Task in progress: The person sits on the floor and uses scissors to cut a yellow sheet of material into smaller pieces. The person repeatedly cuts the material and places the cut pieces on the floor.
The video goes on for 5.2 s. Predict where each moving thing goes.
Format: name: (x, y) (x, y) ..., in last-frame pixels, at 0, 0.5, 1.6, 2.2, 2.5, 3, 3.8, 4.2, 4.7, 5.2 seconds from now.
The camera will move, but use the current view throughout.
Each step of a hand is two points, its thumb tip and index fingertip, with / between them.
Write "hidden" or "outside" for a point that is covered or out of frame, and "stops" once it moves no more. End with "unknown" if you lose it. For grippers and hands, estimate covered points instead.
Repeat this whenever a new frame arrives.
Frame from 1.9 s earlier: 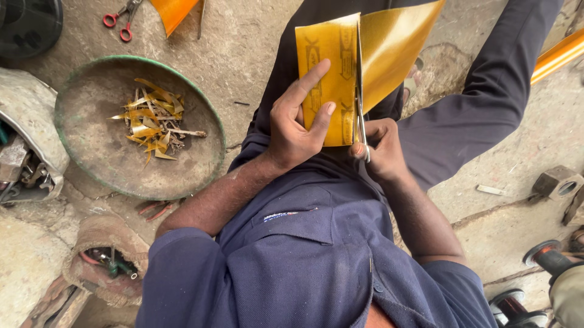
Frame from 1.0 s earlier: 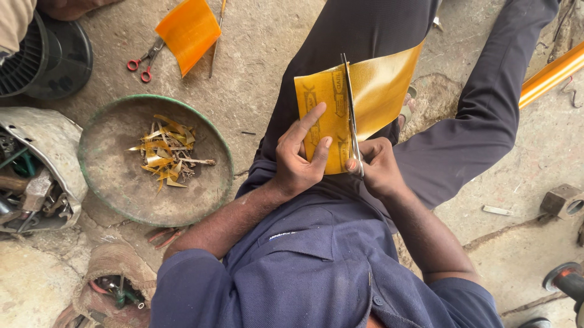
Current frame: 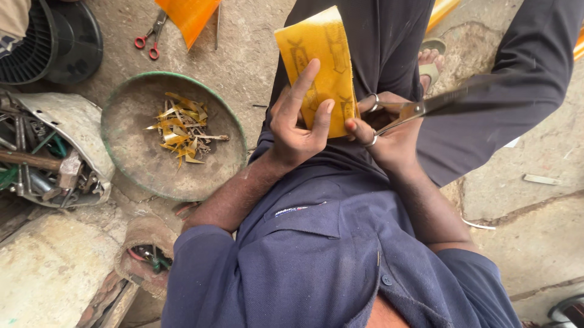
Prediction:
large steel scissors: (415, 109) (416, 101) (439, 103) (404, 110) (391, 142) (385, 140) (378, 139) (428, 96) (389, 78) (383, 55)
beige printed template card: (319, 73) (319, 77) (334, 75) (320, 108) (315, 129) (316, 132) (310, 137) (312, 89) (302, 68) (346, 30)
yellow translucent sheet: (318, 73) (319, 77) (334, 74) (319, 108) (315, 130) (316, 134) (311, 138) (313, 89) (294, 66) (290, 56)
left hand: (327, 104)/(309, 66) (321, 77)/(313, 44) (336, 88)/(317, 49) (312, 113)/(333, 84) (307, 136)/(336, 103) (305, 142)/(340, 108) (302, 146)/(339, 113) (307, 96)/(315, 55) (307, 71)/outside (282, 64)/outside
right hand: (349, 124)/(359, 109) (351, 112)/(357, 105) (355, 100)/(365, 84) (394, 160)/(398, 146) (404, 191)/(413, 174) (398, 192)/(412, 172) (392, 185)/(425, 169) (378, 147)/(368, 115) (328, 87)/(338, 77) (344, 57)/(348, 52)

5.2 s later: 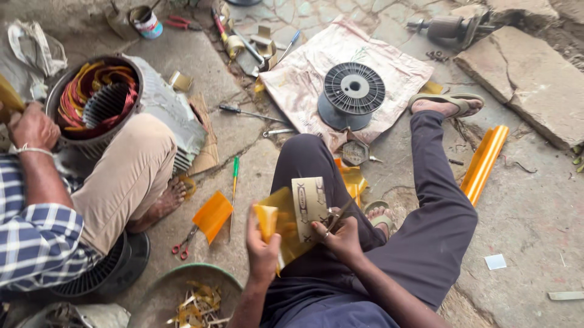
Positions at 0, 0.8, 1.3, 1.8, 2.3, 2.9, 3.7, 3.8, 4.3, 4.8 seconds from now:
large steel scissors: (338, 216) (392, 202) (390, 202) (404, 213) (391, 209) (391, 210) (413, 223) (423, 232) (517, 243) (520, 241)
beige printed template card: (310, 208) (370, 192) (364, 192) (361, 205) (353, 199) (351, 200) (365, 205) (377, 206) (468, 230) (470, 224)
yellow translucent sheet: (278, 228) (252, 203) stops
yellow translucent sheet: hidden hidden hidden hidden hidden hidden hidden hidden (314, 189) (329, 188)
left hand: (275, 235)/(252, 202) (258, 215)/(245, 213) (248, 186)/(230, 175) (357, 207)/(334, 177) (348, 205)/(350, 195) (348, 205)/(349, 201) (362, 214)/(362, 208) (364, 214)/(363, 207) (289, 171)/(288, 165) (330, 161)/(333, 158)
right hand: (314, 222)/(316, 220) (369, 202)/(371, 199) (366, 203)/(368, 200) (364, 217)/(360, 204) (352, 217)/(352, 206) (351, 218)/(351, 207) (366, 221)/(372, 215) (375, 226)/(379, 222) (487, 228)/(480, 228) (501, 243)/(491, 242)

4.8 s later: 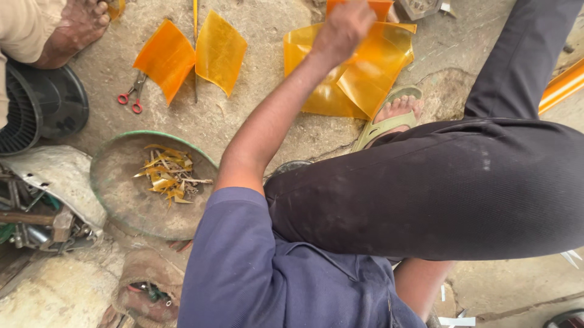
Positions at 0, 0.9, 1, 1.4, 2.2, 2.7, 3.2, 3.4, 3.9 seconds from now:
large steel scissors: (538, 219) (558, 239) (575, 261) (502, 216) (303, 163) (318, 154) (358, 168) (352, 154) (353, 152)
beige printed template card: (499, 177) (524, 186) (540, 201) (391, 183) (311, 152) (322, 168) (317, 149) (315, 142) (315, 159)
yellow translucent sheet: (347, 68) (335, 123) (334, 132) (324, 179) (317, 158) (336, 158) (344, 147) (344, 140) (335, 161)
right hand: (514, 204)/(503, 191) (531, 205)/(536, 192) (545, 224)/(555, 203) (408, 211)/(411, 179) (320, 165)/(335, 155) (331, 163)/(340, 147) (340, 171)/(348, 157) (340, 162)/(348, 151) (338, 167)/(347, 154)

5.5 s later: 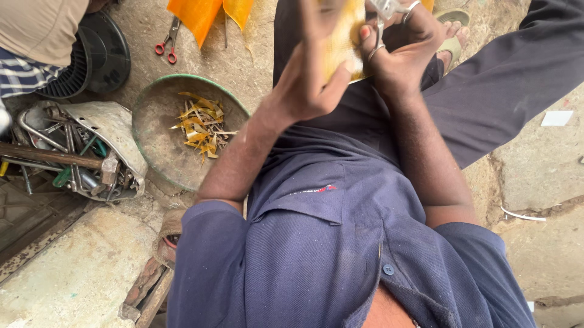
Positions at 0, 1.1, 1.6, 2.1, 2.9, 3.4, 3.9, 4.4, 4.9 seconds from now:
large steel scissors: (383, 9) (366, 33) (357, 27) (344, 17) (414, 98) (513, 180) (512, 186) (401, 113) (364, 82)
beige printed template card: (339, 36) hidden hidden hidden (330, 23) (308, 26) (309, 41) (308, 39) (313, 39)
yellow translucent sheet: (347, 38) (352, 50) (337, 53) (335, 53) (371, 7) (355, 14) (353, 41) (355, 25) (362, 11)
left hand: (340, 59)/outside (360, 64)/(347, 5) (349, 72)/(334, 15) (317, 40)/(317, 31) (318, 39)/(331, 9) (307, 40)/(306, 5) (301, 46)/(295, 11) (303, 54)/(308, 31) (299, 52)/(312, 32)
right hand: (363, 26)/(372, 18) (365, 36)/(389, 21) (354, 32)/(372, 25) (349, 31)/(363, 34) (402, 115)/(430, 94) (496, 165)/(539, 157) (510, 193)/(530, 188) (407, 136)/(431, 115) (354, 110)/(357, 105)

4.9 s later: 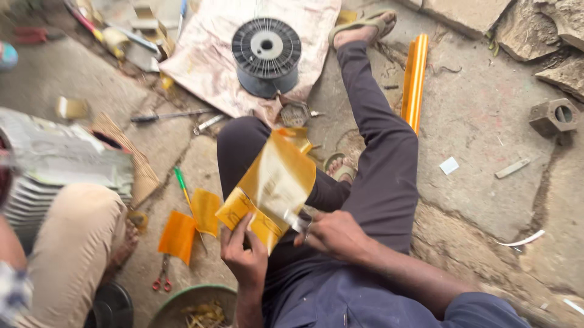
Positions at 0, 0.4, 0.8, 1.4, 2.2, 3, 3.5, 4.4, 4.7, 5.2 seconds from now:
large steel scissors: (297, 223) (279, 267) (343, 236) (348, 255) (323, 247) (313, 236) (301, 228) (290, 206) (292, 192) (315, 188)
beige printed template card: (251, 219) (248, 223) (242, 219) (245, 229) (255, 228) (259, 227) (261, 226) (271, 232) (268, 236) (282, 219)
yellow translucent sheet: (269, 191) (269, 194) (265, 195) (264, 215) (266, 218) (263, 219) (263, 221) (269, 232) (265, 237) (225, 239)
left hand: (247, 230)/(248, 216) (246, 231)/(246, 216) (254, 225)/(244, 216) (259, 232)/(240, 216) (264, 232)/(245, 216) (270, 233)/(251, 217) (276, 237)/(257, 219) (283, 243)/(263, 224) (288, 247)/(257, 227) (224, 241)/(209, 242)
right hand: (302, 243)/(305, 239) (306, 265)/(304, 236) (360, 275)/(370, 266) (378, 290)/(383, 286) (345, 282)/(361, 281) (332, 275)/(355, 269) (321, 265)/(343, 259) (310, 242)/(323, 241) (297, 233)/(306, 224) (288, 226)/(294, 219)

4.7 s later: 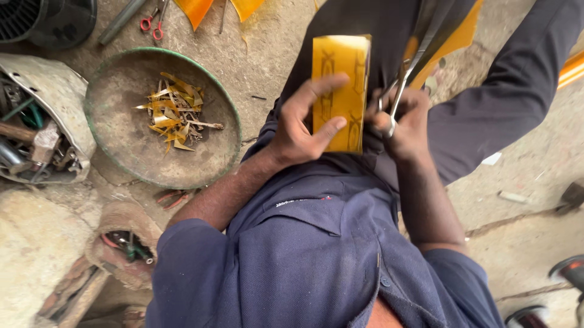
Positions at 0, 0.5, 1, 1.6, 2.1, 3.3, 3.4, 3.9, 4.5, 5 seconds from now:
large steel scissors: (408, 68) (433, 89) (484, 62) (541, 31) (449, 45) (352, 34) (353, 33) (388, 39) (399, 51) (395, 52)
beige printed template card: (339, 94) (360, 85) (430, 50) (482, 44) (371, 69) (352, 57) (351, 57) (355, 52) (361, 52) hidden
yellow translucent sheet: (339, 94) (273, 43) outside outside outside hidden hidden hidden hidden hidden
yellow translucent sheet: (452, 41) (452, 41) (402, 28) outside (409, 38) (368, 49) (371, 49) (384, 41) (382, 47) (375, 61)
left hand: (346, 123)/(340, 74) (267, 44)/(247, 26) outside (331, 7)/outside (329, 63)/(323, 29) (311, 44)/(305, 59) (311, 47)/(306, 58) (354, 73)/(359, 40) (363, 100)/(363, 43) (364, 95)/(357, 36)
right hand: (372, 121)/(375, 113) (364, 101)/(367, 95) (455, 28)/(447, 35) (477, 62)/(474, 53) (380, 90)/(374, 62) (365, 61)/(388, 55) (363, 60)/(387, 57) (375, 62)/(397, 62) (382, 62)/(394, 72) (381, 67)/(398, 77)

